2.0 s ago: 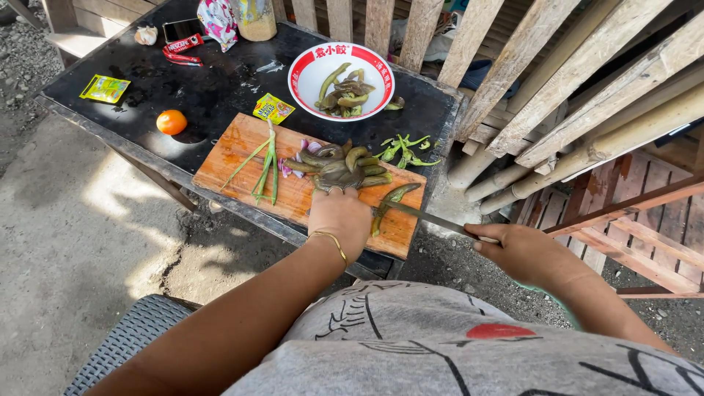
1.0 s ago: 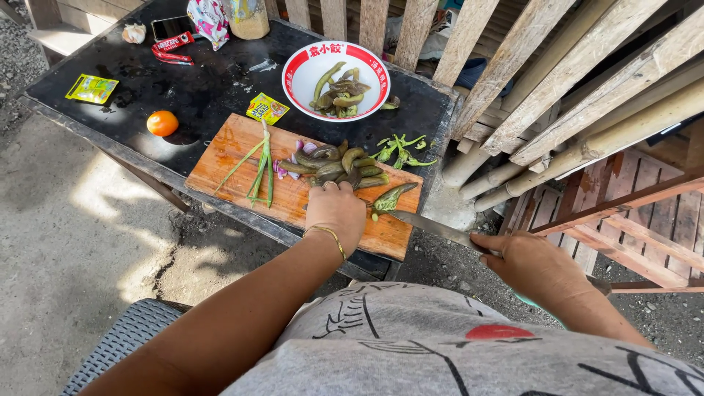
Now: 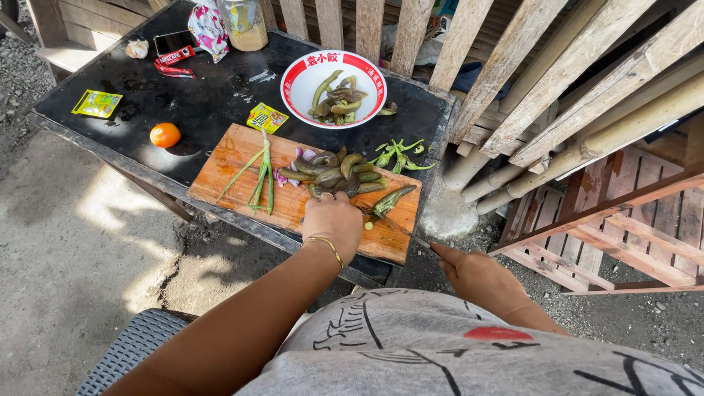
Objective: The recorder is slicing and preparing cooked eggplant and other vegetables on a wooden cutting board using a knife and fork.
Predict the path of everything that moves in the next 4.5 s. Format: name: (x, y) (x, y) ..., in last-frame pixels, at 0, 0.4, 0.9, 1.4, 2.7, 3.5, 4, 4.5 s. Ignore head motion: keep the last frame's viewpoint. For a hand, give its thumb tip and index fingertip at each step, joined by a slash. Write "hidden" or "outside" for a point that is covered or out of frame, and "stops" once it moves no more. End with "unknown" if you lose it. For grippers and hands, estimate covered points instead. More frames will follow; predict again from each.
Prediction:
large kitchen knife: (416, 239) (407, 236) (424, 247) (444, 219) (456, 238) (442, 252) (438, 173) (455, 242)
left hand: (346, 227)/(343, 224) (345, 232)/(342, 226) (342, 229)/(340, 224) (344, 218)/(342, 215) (340, 226)/(338, 224) (350, 215)/(346, 213) (318, 129)/(317, 128) (376, 187)/(372, 182)
right hand: (442, 261)/(435, 242) (433, 262)/(426, 242) (452, 272)/(445, 248) (472, 227)/(468, 220) (481, 252)/(487, 249) (457, 269)/(459, 283) (452, 188)/(456, 200) (469, 253)/(469, 268)

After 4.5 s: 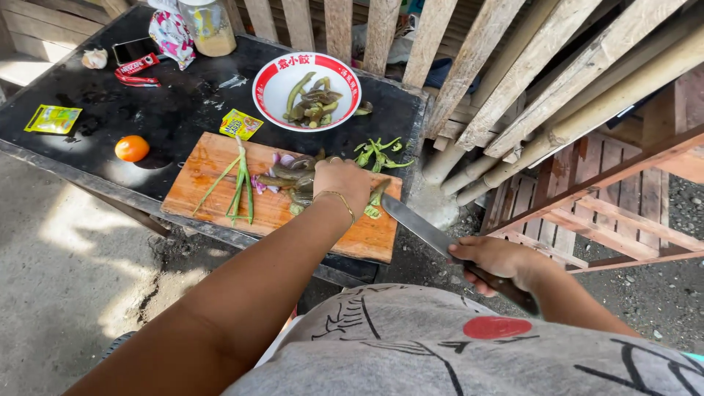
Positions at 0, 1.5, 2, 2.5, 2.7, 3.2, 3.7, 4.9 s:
large kitchen knife: (436, 239) (426, 222) (419, 203) (432, 227) (423, 221) (426, 230) (412, 225) (396, 246)
metal fork: hidden (295, 188) hidden hidden hidden (358, 216) hidden (339, 235)
eggplant stem end: (375, 200) (370, 191) (397, 173) stops
dark curved cooked eggplant: hidden (322, 196) (329, 198) (347, 214) (349, 211) (371, 221) (362, 229) (354, 237)
left hand: (354, 189)/(351, 185) (274, 204)/(274, 198) (287, 217)/(284, 209) (312, 220)/(310, 218) (322, 224)/(319, 223) (342, 233)/(341, 230) (336, 245)/(333, 241) (321, 250)/(320, 247)
right hand: (450, 249)/(451, 263) (458, 225)/(466, 231) (444, 219)/(452, 233) (460, 242)/(464, 261) (449, 240)/(460, 260) (453, 240)/(459, 243) (442, 240)/(450, 239) (424, 261)/(428, 254)

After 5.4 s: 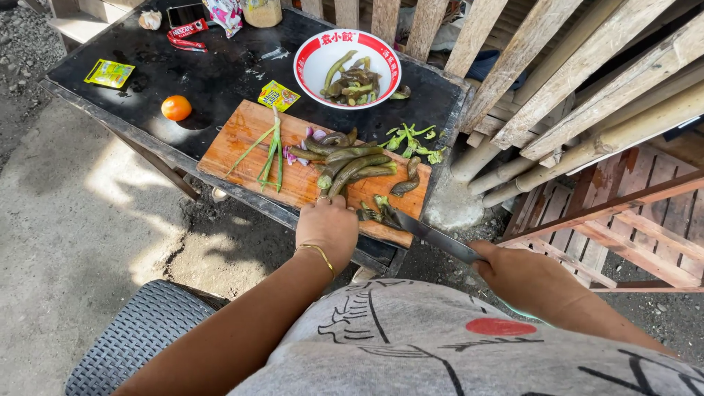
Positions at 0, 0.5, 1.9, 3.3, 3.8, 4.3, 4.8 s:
large kitchen knife: (449, 245) (460, 255) (462, 230) (477, 229) (459, 242) (434, 122) (495, 212)
metal fork: (362, 215) (370, 218) (373, 205) (367, 211) (365, 214) (377, 207) (390, 200)
dark curved cooked eggplant: (383, 215) (385, 214) (393, 208) (395, 212) (381, 209) (356, 80) hidden
left hand: (343, 227)/(343, 221) (351, 232)/(354, 218) (356, 217)/(358, 210) (348, 226)/(352, 216) (348, 234)/(351, 230) (319, 101)/(317, 100) (365, 166)/(362, 163)
right hand: (478, 266)/(477, 252) (494, 272)/(491, 267) (489, 242)/(499, 257) (507, 254)/(504, 257) (480, 257)/(476, 260) (452, 143)/(457, 154) (519, 232)/(513, 233)

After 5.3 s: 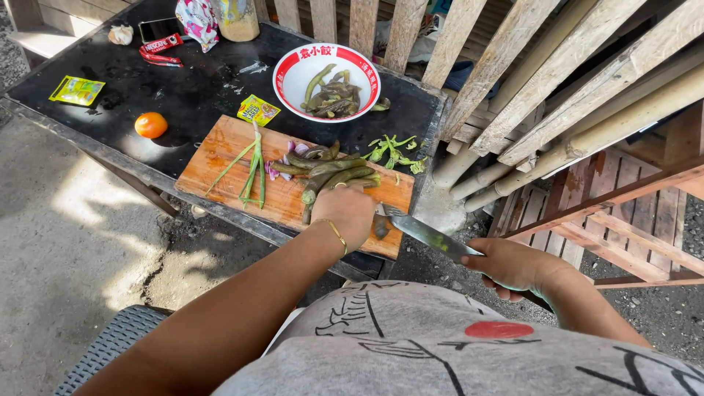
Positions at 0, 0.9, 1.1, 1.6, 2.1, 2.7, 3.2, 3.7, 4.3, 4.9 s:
large kitchen knife: (442, 242) (434, 236) (440, 231) (447, 239) (444, 239) (436, 250) (429, 241) (437, 240) (439, 226) (422, 232)
metal fork: (386, 210) (366, 213) (379, 211) (373, 193) (373, 206) hidden hidden hidden hidden hidden
dark cooked eggplant half: (381, 225) (363, 250) (363, 250) (394, 209) (391, 210) (384, 208) (382, 207) (385, 206) (389, 207) (392, 208)
left hand: (360, 214)/(360, 210) (353, 233)/(337, 234) (359, 230)/(351, 228) (368, 209)/(339, 202) (353, 216)/(352, 214) (357, 213)/(355, 213) (354, 214)/(353, 212) (364, 210)/(362, 211) stops
right hand: (463, 260)/(461, 264) (457, 265)/(460, 271) (466, 263)/(464, 271) (471, 265)/(470, 258) (466, 264)/(467, 264) (464, 272)/(466, 269) (461, 265)/(468, 263) (473, 260)/(475, 265) (473, 237)/(471, 222) (458, 272)/(460, 254)

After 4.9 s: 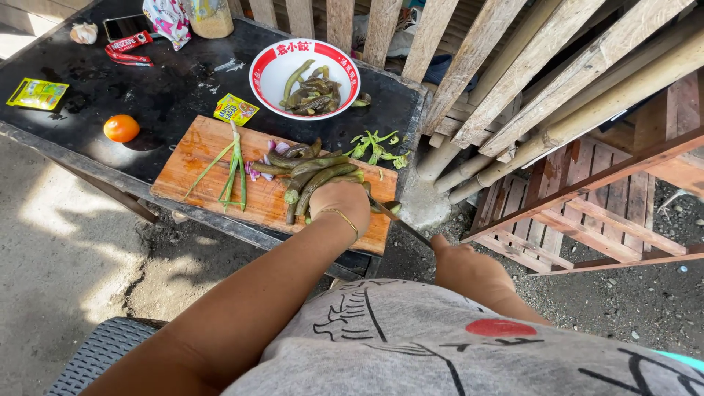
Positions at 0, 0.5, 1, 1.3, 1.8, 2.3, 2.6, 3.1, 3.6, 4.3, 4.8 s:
large kitchen knife: (409, 229) (403, 244) (411, 245) (414, 246) (444, 234) (422, 209) (362, 101) (346, 124) (363, 248) (366, 229) (366, 228)
metal fork: hidden hidden hidden hidden hidden (343, 160) (292, 81) (281, 101) (294, 173) (321, 202) (323, 194)
dark cooked eggplant half: (378, 206) (362, 205) (362, 210) (361, 211) (365, 213) (368, 162) (312, 71) (297, 84) hidden hidden hidden
long straight cooked eggplant: hidden hidden hidden hidden hidden hidden hidden hidden (306, 181) (331, 182) (326, 202)
left hand: (352, 209)/(351, 211) (344, 218)/(343, 216) (338, 221)/(336, 223) (334, 223)/(333, 224) (331, 222)/(331, 223) (324, 174)/(325, 174) (281, 92)/(286, 93) (260, 108)/(264, 111) (273, 165)/(276, 168) (302, 194)/(304, 197) (302, 189)/(302, 193)
right hand: (447, 267)/(447, 249) (432, 268)/(432, 262) (438, 269)/(442, 278) (440, 272)/(445, 281) (463, 258)/(461, 267) (437, 228)/(430, 240) (382, 126)/(392, 143) (359, 144)/(366, 161) (377, 268)/(379, 282) (379, 259)/(386, 269) (386, 254)/(396, 251)

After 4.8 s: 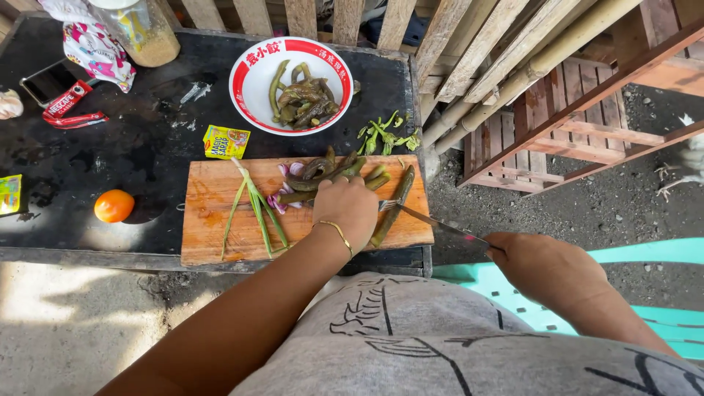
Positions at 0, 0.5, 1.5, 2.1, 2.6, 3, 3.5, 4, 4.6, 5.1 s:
large kitchen knife: (451, 229) (460, 235) (463, 263) (434, 245) (478, 273) (481, 287) (474, 284) (478, 272) (421, 159) (474, 197)
metal fork: (385, 205) (391, 217) (381, 236) (386, 235) (390, 233) (394, 232) (397, 247) (381, 249) (326, 118) (361, 153)
long straight cooked eggplant: (392, 211) (404, 216) (409, 244) (403, 239) (407, 239) (411, 241) (407, 243) (395, 238) (344, 101) (327, 102)
left hand: (362, 207)/(360, 209) (367, 228)/(363, 225) (356, 246)/(354, 244) (365, 244)/(364, 244) (363, 248)/(359, 248) (369, 248)/(367, 250) (375, 258)/(372, 258) (359, 266)/(359, 267) (303, 138)/(300, 134) (341, 162)/(340, 159)
right hand: (491, 252)/(489, 242) (499, 256)/(498, 252) (502, 290)/(507, 288) (472, 259)/(471, 257) (527, 307)/(534, 302) (522, 313)/(529, 316) (516, 309)/(527, 316) (505, 300)/(515, 311) (441, 187)/(443, 201) (493, 219)/(487, 225)

